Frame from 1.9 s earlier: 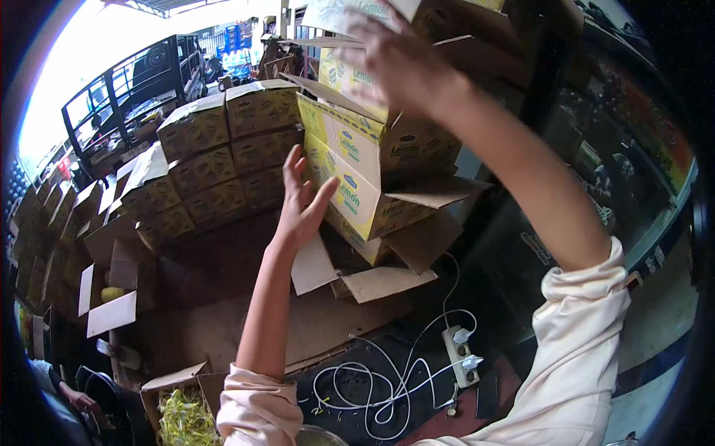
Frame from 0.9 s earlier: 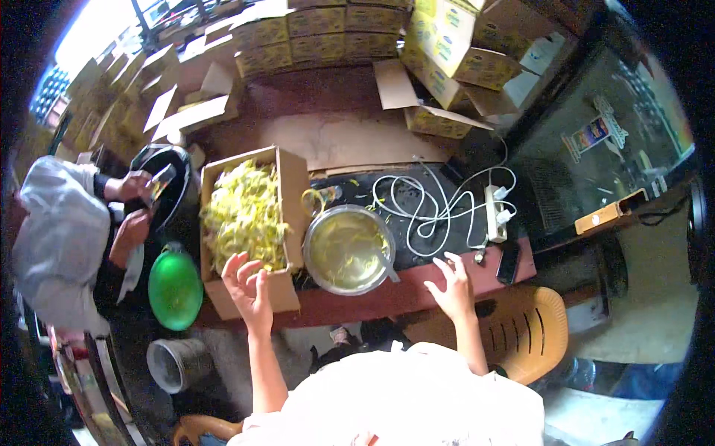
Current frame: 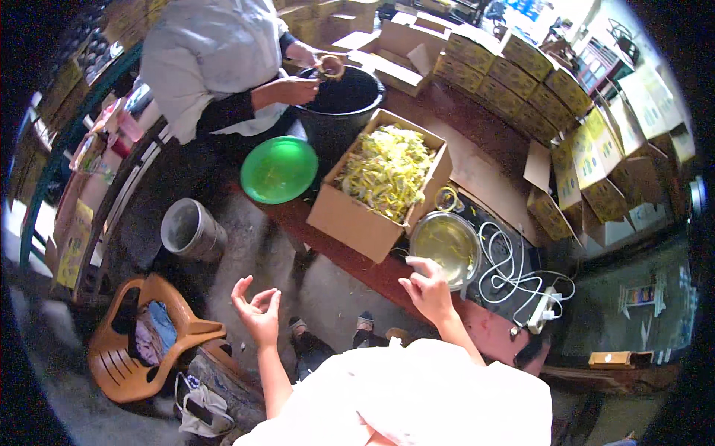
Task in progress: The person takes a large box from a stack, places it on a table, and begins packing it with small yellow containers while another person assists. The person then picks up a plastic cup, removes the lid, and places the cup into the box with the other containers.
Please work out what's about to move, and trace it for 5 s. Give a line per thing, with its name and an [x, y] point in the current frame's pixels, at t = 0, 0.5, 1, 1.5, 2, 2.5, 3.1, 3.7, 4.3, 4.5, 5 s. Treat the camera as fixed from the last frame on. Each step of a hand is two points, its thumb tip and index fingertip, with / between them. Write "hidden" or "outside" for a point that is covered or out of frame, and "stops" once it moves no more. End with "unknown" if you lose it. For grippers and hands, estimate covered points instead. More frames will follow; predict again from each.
left hand: [276, 294]/[246, 278] [164, 320]/[148, 317] [141, 255]/[128, 255] [134, 203]/[131, 206] [153, 142]/[152, 140] [187, 85]/[189, 84] [235, 67]/[237, 68] [245, 78]/[246, 80] [290, 75]/[290, 78] [288, 78]/[282, 82] [286, 79]/[282, 82]
right hand: [404, 289]/[406, 279] [255, 288]/[245, 267] [217, 237]/[208, 217] [188, 201]/[187, 185] [182, 169]/[186, 158] [211, 137]/[216, 131] [229, 113]/[238, 111] [245, 96]/[254, 93] [267, 115]/[277, 118] [277, 122]/[286, 126] [306, 116]/[315, 122]

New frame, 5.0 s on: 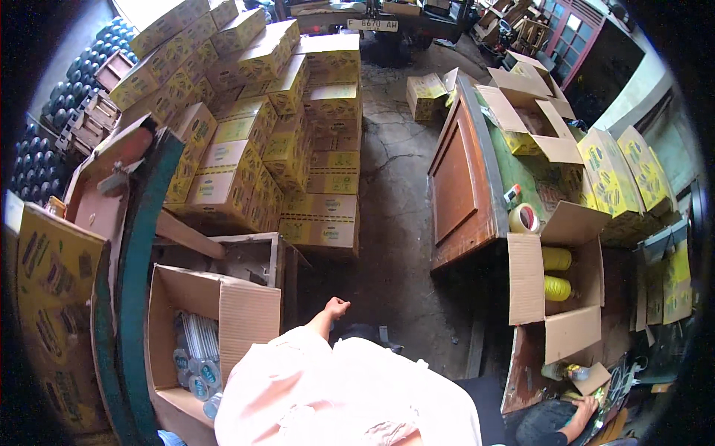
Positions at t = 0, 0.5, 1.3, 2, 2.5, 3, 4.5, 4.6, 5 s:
yellow lemon drink carton: hidden hidden [177, 27] [177, 27] [177, 27] [177, 27] [189, 20] stops
left hand: [351, 303]/[347, 308] [392, 249]/[386, 254] [299, 162]/[284, 162] [273, 139]/[259, 141] [264, 115]/[251, 116] [240, 43]/[229, 48] [195, 12]/[183, 19] [180, 22]/[179, 24] [183, 26]/[181, 25]
right hand: [457, 380]/[467, 375] [455, 327]/[461, 322] [387, 188]/[388, 179] [337, 94]/[333, 79] [318, 59]/[310, 48] [261, 4]/[256, 7] outside/[217, 3] stops

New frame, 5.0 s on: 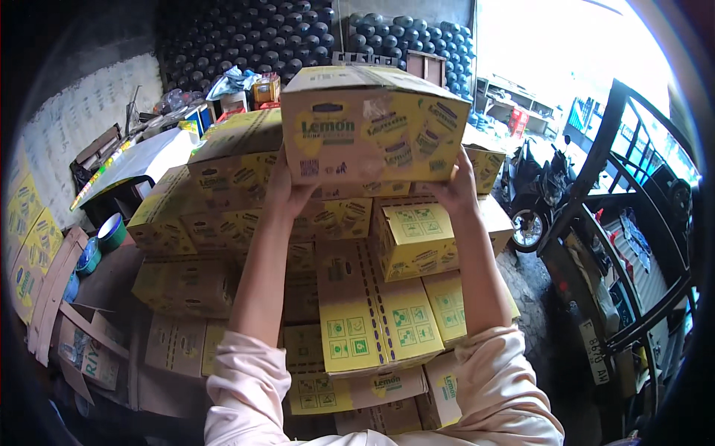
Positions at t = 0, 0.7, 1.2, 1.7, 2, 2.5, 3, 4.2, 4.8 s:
yellow lemon drink carton: [374, 128] [378, 220] [329, 323] [270, 341] [227, 410] outside [173, 433] hidden hidden
right hand: [453, 142]/[433, 136] [461, 279]/[445, 272] [419, 377]/[408, 368] [370, 365]/[358, 361] [333, 379]/[323, 372] [267, 403]/[258, 396] [240, 409]/[227, 399] [135, 407]/[99, 394] [72, 127]/[80, 110]

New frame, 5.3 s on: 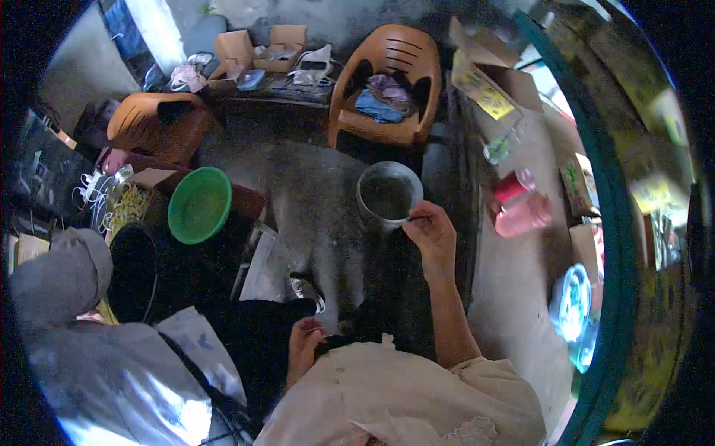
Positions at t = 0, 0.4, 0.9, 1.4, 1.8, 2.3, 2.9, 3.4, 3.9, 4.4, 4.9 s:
small metal blade: hidden hidden hidden hidden [116, 169] [116, 169] [124, 184] [124, 181] [126, 182] [124, 181] [69, 240]
left hand: [319, 332]/[315, 320] [291, 218]/[281, 213] [240, 166]/[222, 166] [199, 129]/[184, 138] [173, 130]/[162, 138] [142, 146]/[134, 155] [111, 187]/[105, 197] [114, 225]/[108, 241] [112, 219]/[99, 239] [96, 216]/[86, 238] [76, 258]/[77, 275]
right hand: [405, 225]/[417, 204] [368, 142]/[369, 133] [259, 99]/[254, 95] [210, 87]/[205, 87] [156, 112]/[154, 117] [124, 161]/[122, 165] [127, 181]/[124, 190] [127, 178]/[125, 188] [129, 183]/[128, 191] [129, 175]/[127, 185] [75, 234]/[71, 239]

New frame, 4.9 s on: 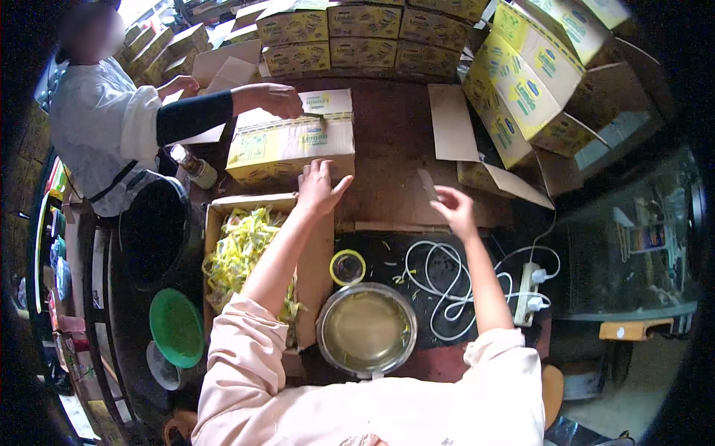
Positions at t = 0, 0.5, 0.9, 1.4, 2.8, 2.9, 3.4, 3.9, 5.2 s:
small metal blade: [428, 185] [370, 124] [371, 123] [378, 128] [355, 126] [358, 126] [365, 178] [385, 190] hidden
cardboard box of yellow plastic scraps: [259, 268] [259, 268] [259, 268] [259, 268] [259, 268] [259, 268] [259, 268] [268, 278] [270, 281]
left hand: [351, 178]/[330, 160] [357, 142]/[342, 124] [356, 136]/[342, 115] [354, 139]/[347, 114] [353, 195]/[350, 185] [359, 210]/[353, 194] [329, 189]/[320, 168] [281, 207]/[278, 194] [286, 218]/[285, 215]
right hand: [433, 205]/[436, 191] [380, 134]/[380, 129] [378, 135]/[379, 130] [386, 141]/[386, 136] [369, 131]/[367, 131] [369, 132]/[367, 131] [367, 170]/[361, 165] [394, 196]/[398, 186] [317, 198]/[300, 181]

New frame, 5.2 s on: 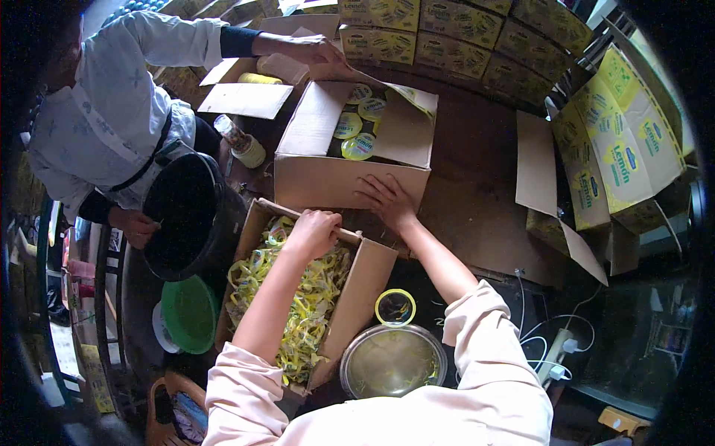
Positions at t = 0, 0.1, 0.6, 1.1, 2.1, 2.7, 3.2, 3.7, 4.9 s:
small metal blade: hidden hidden hidden hidden hidden hidden [450, 238] [446, 230] [444, 151]
left hand: [333, 232]/[333, 227] [329, 228]/[329, 223] [330, 153]/[310, 167] [332, 158]/[323, 164] [338, 160]/[302, 156] [412, 109]/[419, 117] [410, 115]/[414, 113] [411, 100]/[411, 112] [409, 105]/[411, 112]
right hand: [371, 211]/[356, 189] [371, 212]/[355, 190] [384, 180]/[384, 176] [435, 123]/[436, 123] [435, 130]/[437, 127] [470, 210]/[474, 200] [451, 238]/[458, 238] [451, 240]/[460, 238] [446, 153]/[448, 152]

